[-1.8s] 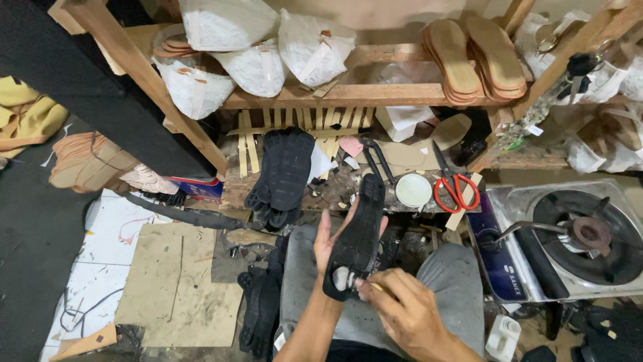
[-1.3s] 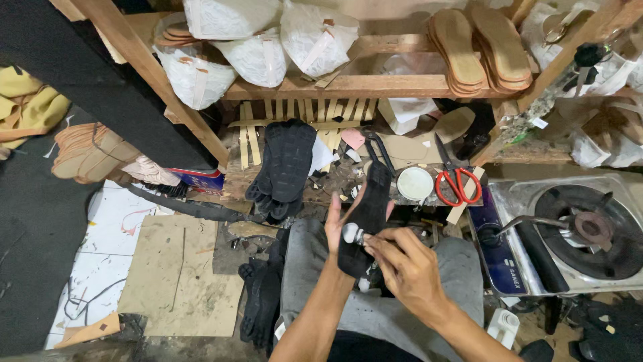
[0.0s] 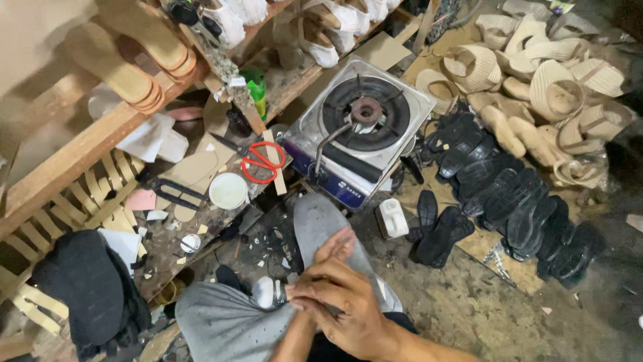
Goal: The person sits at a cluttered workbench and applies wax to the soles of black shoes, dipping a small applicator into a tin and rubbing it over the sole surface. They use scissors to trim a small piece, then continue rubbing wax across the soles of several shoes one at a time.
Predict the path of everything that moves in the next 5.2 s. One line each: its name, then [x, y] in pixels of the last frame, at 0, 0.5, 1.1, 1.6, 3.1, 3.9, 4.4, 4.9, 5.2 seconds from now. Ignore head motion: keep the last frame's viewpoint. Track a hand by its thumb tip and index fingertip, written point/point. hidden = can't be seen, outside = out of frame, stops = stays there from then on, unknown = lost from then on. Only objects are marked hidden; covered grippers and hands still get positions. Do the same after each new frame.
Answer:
small applicator brush with white tip: [276, 293] [249, 239] [227, 186] [225, 185] [179, 353] [185, 315] [183, 329] [178, 317] [174, 312]
black rubber shoe sole: [92, 287] [92, 287] [79, 280] [165, 325] [178, 271] [149, 285] [151, 286] [135, 291] [144, 293]
left hand: [334, 247]/[345, 226] [116, 303]/[85, 301] [97, 254]/[85, 248] [127, 342]/[128, 296] [147, 283]/[139, 248] [109, 300]/[96, 262] [112, 301]/[116, 256] [97, 310]/[100, 258] [104, 309]/[125, 257]
right hand: [295, 302]/[293, 290] [265, 244]/[257, 234] [226, 187]/[222, 180] [227, 187]/[224, 182] [203, 346]/[181, 343] [209, 318]/[191, 313] [206, 323]/[189, 318] [204, 320]/[187, 315] [198, 314]/[182, 310]

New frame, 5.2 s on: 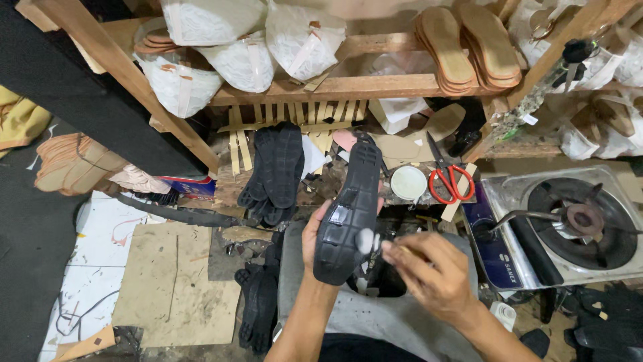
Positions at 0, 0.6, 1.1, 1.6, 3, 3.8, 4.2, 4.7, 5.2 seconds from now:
small applicator brush with white tip: [377, 243] [416, 190] [382, 221] [358, 254] [395, 199] [372, 264] [389, 218] [388, 229] [349, 273]
black rubber shoe sole: [350, 211] [320, 270] [348, 253] [351, 257] [354, 270] [335, 263] [344, 249] [352, 237] [351, 230]
left hand: [327, 199]/[363, 180] [314, 234]/[337, 214] [323, 210]/[360, 192] [317, 212]/[360, 190] [307, 227]/[361, 202] [297, 224]/[351, 206] [320, 236]/[353, 209] [329, 234]/[357, 194] [328, 211]/[355, 187]
right hand: [385, 259]/[390, 248] [417, 192]/[416, 187] [395, 231]/[394, 219] [372, 262]/[372, 248] [407, 218]/[409, 203] [386, 276]/[385, 260] [401, 232]/[403, 219] [395, 256]/[396, 242] [365, 282]/[364, 273]

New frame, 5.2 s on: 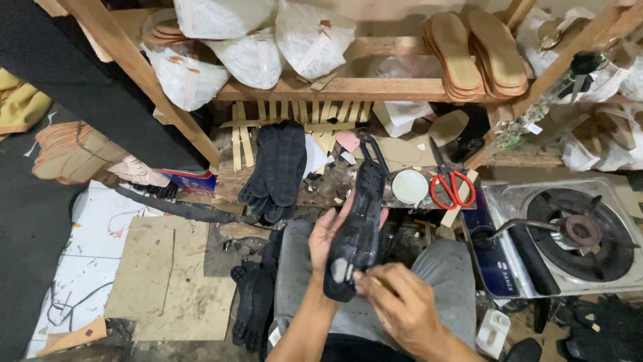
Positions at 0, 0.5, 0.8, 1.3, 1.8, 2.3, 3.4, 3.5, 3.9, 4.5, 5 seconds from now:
small applicator brush with white tip: [350, 274] [360, 268] [393, 212] [372, 243] [386, 314] [461, 284] [421, 191] [419, 187] [376, 239] [372, 242] [361, 258]
black rubber shoe sole: [356, 231] [351, 249] [359, 259] [367, 249] [469, 287] outside hidden hidden hidden hidden hidden
black rubber shoe sole: [286, 164] [286, 164] [286, 164] [286, 164] [286, 164] [286, 164] [302, 281] [321, 275] [366, 240] [375, 231] [372, 224]
left hand: [331, 211]/[359, 188] [321, 224]/[360, 203] [322, 234]/[365, 218] [327, 220]/[365, 202] [428, 276]/[450, 275] [369, 243]/[376, 224] [287, 259]/[308, 247] [311, 241]/[330, 233] [330, 219]/[373, 203] [328, 209]/[381, 191] [327, 203]/[377, 187]
right hand: [365, 284]/[365, 274] [382, 269]/[375, 257] [412, 225]/[410, 212] [379, 275]/[374, 262] [401, 330]/[405, 317] [469, 302]/[471, 290] [421, 192]/[420, 185] [420, 191]/[420, 183] [388, 248]/[389, 234] [381, 261]/[383, 245] [374, 274]/[376, 260]

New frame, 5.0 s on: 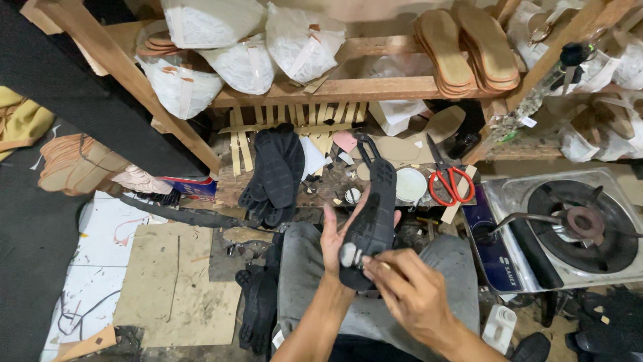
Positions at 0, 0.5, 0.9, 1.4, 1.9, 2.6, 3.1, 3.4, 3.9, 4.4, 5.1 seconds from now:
small applicator brush with white tip: [358, 258] [355, 269] [370, 266] [387, 244] [425, 175] [402, 195] [377, 220] [375, 221] [374, 220] [396, 200] [386, 232]
black rubber shoe sole: [370, 224] [358, 222] [351, 221] [356, 225] [345, 239] [333, 262] [350, 264] [348, 268] [346, 272] [345, 269] [338, 267]
left hand: [323, 205]/[373, 187] [316, 204]/[355, 184] [310, 199]/[358, 189] [313, 200]/[372, 193] [308, 214]/[353, 198] [307, 219]/[344, 197] [308, 215]/[367, 193] [305, 220]/[368, 197] [308, 224]/[370, 204] [298, 225]/[360, 201] [293, 223]/[355, 201]
right hand: [372, 274]/[373, 260] [369, 289]/[364, 273] [386, 280]/[385, 267] [394, 260]/[395, 246] [438, 188]/[437, 175] [412, 206]/[413, 194] [384, 245]/[384, 232] [386, 241]/[386, 227] [390, 227]/[393, 214] [406, 220]/[408, 206] [396, 251]/[399, 240]

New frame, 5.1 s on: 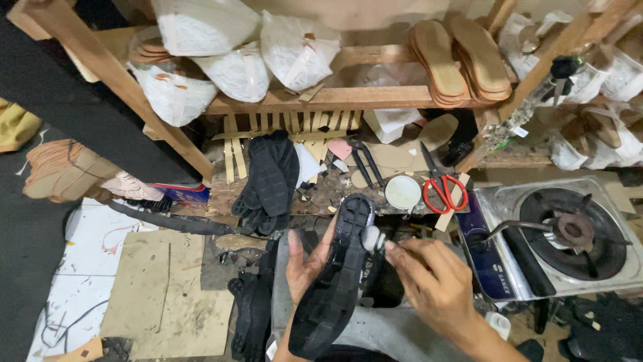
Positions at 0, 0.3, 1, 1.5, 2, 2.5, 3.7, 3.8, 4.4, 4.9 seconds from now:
small applicator brush with white tip: [381, 242] [378, 259] [385, 244] [381, 233] [341, 290] [373, 249] [374, 247] [358, 284] [396, 323] [419, 289]
black rubber shoe sole: [333, 278] [325, 272] [345, 250] [349, 250] [350, 246] [346, 266] [352, 261] [348, 256] outside outside
left hand: [286, 233]/[350, 211] [304, 227]/[336, 210] [325, 239]/[354, 198] [318, 219]/[361, 197] [313, 215]/[361, 195] [302, 229]/[360, 211] [303, 227]/[355, 208] [302, 225]/[347, 206] outside/[527, 354] [342, 246]/[341, 229]
right hand: [390, 261]/[394, 251] [389, 277]/[389, 263] [396, 265]/[399, 255] [386, 257]/[388, 246] [361, 292]/[357, 279] [384, 264]/[382, 254] [387, 264]/[385, 252] [375, 298]/[370, 284] [407, 345]/[416, 333] [424, 307]/[429, 296]

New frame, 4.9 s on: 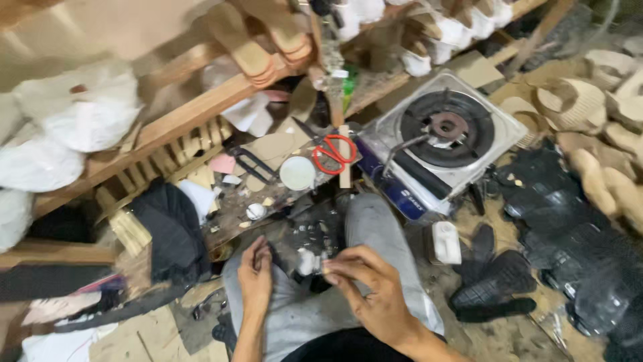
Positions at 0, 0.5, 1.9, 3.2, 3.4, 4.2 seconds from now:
small applicator brush with white tip: [318, 263] [305, 249] [255, 209] [249, 280] [253, 289] [266, 236]
black rubber shoe sole: [167, 226] [162, 224] [263, 240] [261, 219] [255, 224] [251, 230]
left hand: [268, 250]/[261, 234] [169, 215]/[133, 226] [229, 245]/[225, 215] [223, 228]/[220, 196] [212, 231]/[209, 198] [204, 234]/[210, 193]
right hand: [329, 276]/[327, 265] [318, 255]/[315, 243] [267, 216]/[262, 201] [266, 296]/[256, 283] [268, 294]/[259, 282] [281, 252]/[274, 239]

